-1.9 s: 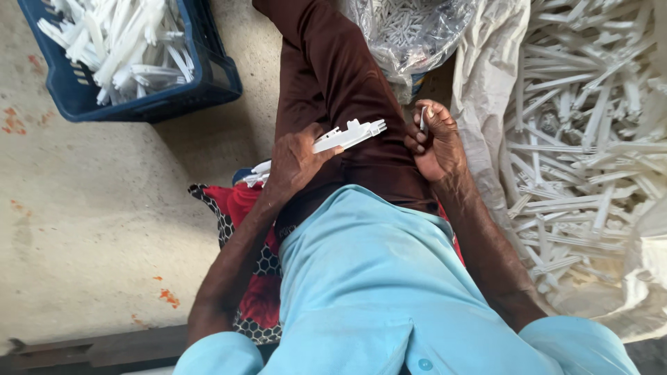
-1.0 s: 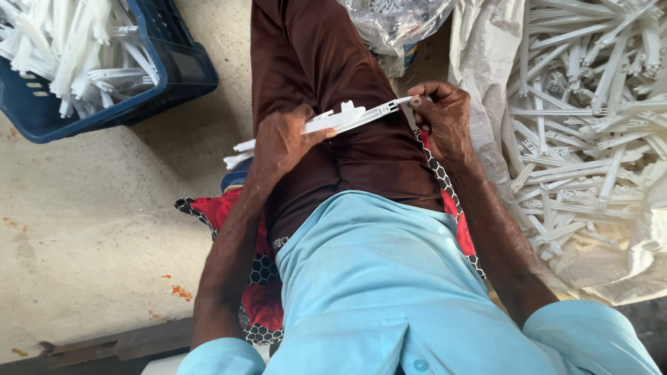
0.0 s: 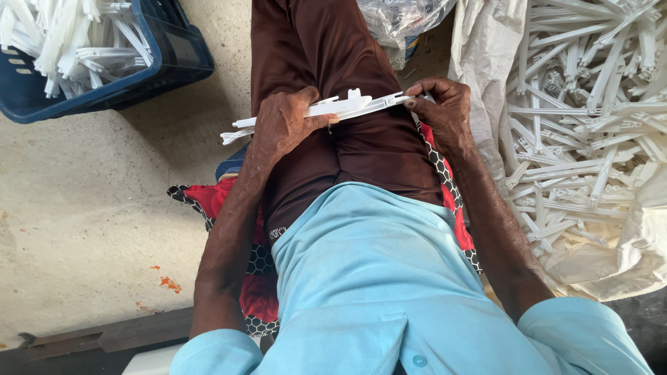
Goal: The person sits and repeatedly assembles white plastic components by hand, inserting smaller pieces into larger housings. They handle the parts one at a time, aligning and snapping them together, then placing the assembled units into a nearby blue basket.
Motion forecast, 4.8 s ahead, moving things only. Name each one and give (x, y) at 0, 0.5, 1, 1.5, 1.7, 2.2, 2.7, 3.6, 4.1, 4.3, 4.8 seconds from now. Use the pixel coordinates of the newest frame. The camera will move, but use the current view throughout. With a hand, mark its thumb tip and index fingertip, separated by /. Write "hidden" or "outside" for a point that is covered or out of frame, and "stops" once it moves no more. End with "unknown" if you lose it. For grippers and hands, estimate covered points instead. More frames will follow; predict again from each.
right hand: (406, 101)/(412, 92) (406, 87)/(411, 109) (405, 93)/(409, 100) (401, 92)/(408, 109) (408, 90)/(408, 104) (403, 94)/(408, 107) (403, 99)/(411, 102) (403, 90)/(410, 111) (399, 95)/(406, 108) (399, 99)/(405, 108) (398, 94)/(407, 114)

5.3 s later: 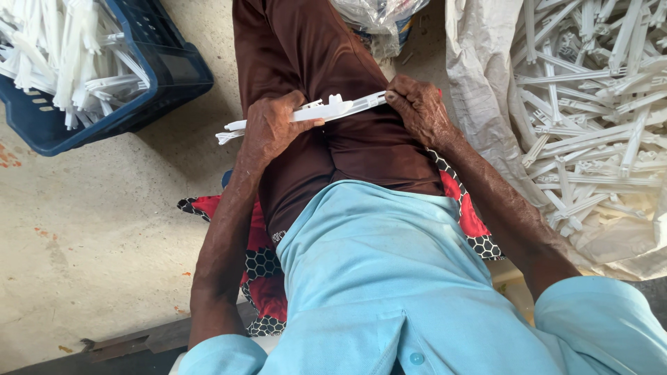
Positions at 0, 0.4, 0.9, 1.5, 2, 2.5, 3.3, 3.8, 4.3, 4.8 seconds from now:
right hand: (387, 93)/(393, 98) (387, 95)/(396, 97) (387, 95)/(395, 95) (388, 97)/(396, 97) (387, 96)/(398, 100) (382, 99)/(393, 95) (379, 91)/(392, 102) (382, 93)/(395, 101) (379, 94)/(394, 92) (379, 81)/(400, 100)

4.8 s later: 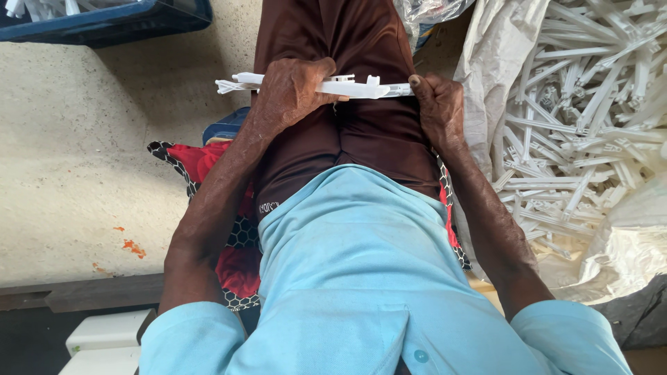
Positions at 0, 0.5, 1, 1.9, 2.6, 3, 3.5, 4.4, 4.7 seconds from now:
bunch of long white plastic housings: (323, 87) (250, 61) outside hidden hidden hidden hidden hidden hidden
pair of long white plastic housings: hidden hidden hidden (362, 91) (345, 91) (329, 85) stops
small white plastic insert: hidden (439, 117) (450, 99) (448, 107) (432, 100) (424, 96) (440, 84) (407, 78) (407, 80)
small white plastic insert: hidden hidden (454, 116) hidden hidden (438, 117) (440, 112) hidden hidden
left hand: (345, 101)/(325, 81) (260, 65)/(229, 44) outside (390, 98)/(382, 88) (356, 105)/(345, 100) (336, 92)/(327, 94) (337, 87)/(323, 90) stops
right hand: (414, 78)/(425, 103) (448, 98)/(446, 97) (460, 95)/(454, 94) (450, 81)/(435, 78) (430, 83)/(422, 78) (432, 89)/(436, 82) (445, 84)/(435, 75) (412, 77)/(420, 73) (410, 78)/(421, 73)

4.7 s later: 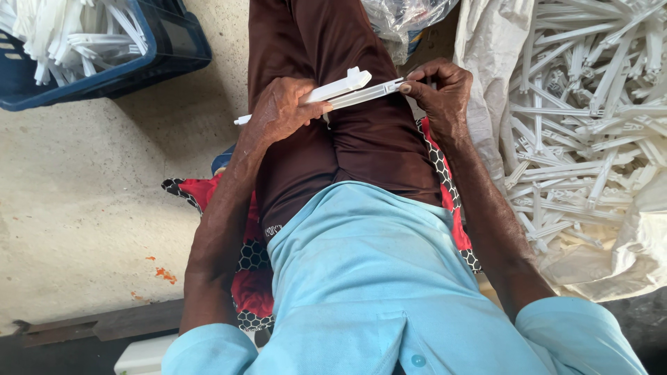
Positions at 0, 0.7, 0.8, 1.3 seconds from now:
right hand: (400, 84)/(410, 77) (403, 78)/(411, 76) (403, 75)/(411, 79) (409, 74)/(412, 82)

